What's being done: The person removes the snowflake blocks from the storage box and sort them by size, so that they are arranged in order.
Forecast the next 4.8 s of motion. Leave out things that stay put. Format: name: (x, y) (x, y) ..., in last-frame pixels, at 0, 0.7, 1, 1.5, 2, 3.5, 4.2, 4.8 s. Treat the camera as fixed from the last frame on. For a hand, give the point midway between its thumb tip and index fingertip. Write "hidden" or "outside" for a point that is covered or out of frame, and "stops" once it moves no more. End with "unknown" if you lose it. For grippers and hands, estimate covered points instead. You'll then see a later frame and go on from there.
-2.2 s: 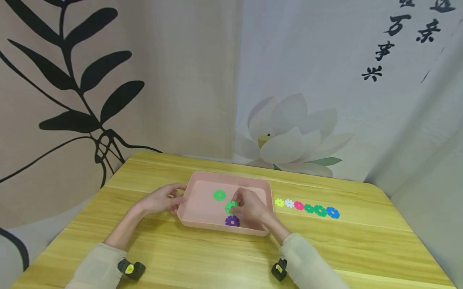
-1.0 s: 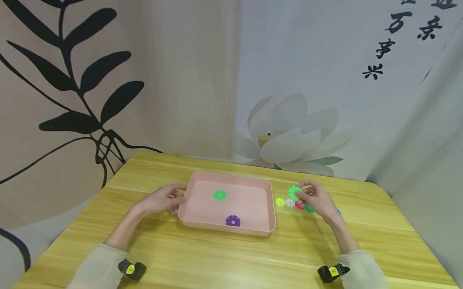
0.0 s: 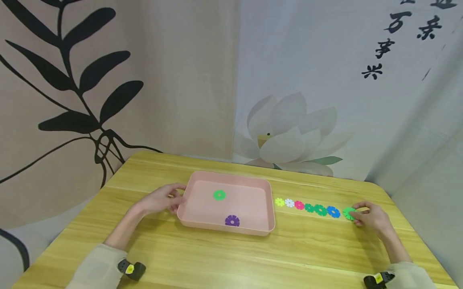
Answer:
purple snowflake block: (232, 221) (232, 221) (232, 221) (232, 221) (232, 221) (278, 196) (334, 199) (362, 213)
right hand: (348, 211) (345, 207) (328, 199) (291, 193) (247, 202) (274, 193) (330, 196) (361, 211)

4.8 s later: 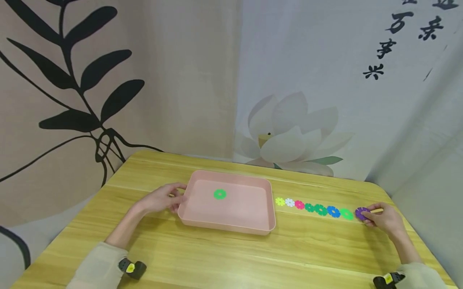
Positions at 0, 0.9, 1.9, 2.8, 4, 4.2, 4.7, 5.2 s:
light green snowflake block: (220, 194) (220, 194) (220, 194) (220, 194) (231, 191) (242, 188) (283, 188) (333, 197)
right hand: (361, 211) (359, 210) (281, 191) (217, 194) (227, 187) (238, 186) (279, 186) (328, 194)

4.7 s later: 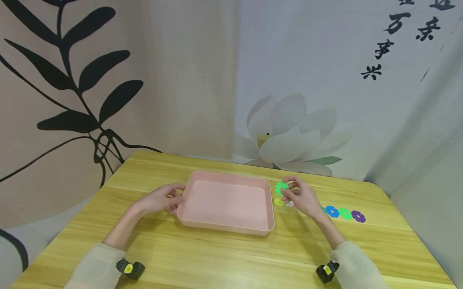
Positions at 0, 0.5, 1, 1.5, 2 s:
light green snowflake block: (281, 189) (332, 197) (370, 211) (375, 218) hidden
right hand: (278, 186) (327, 194) (367, 209) (374, 217) unknown

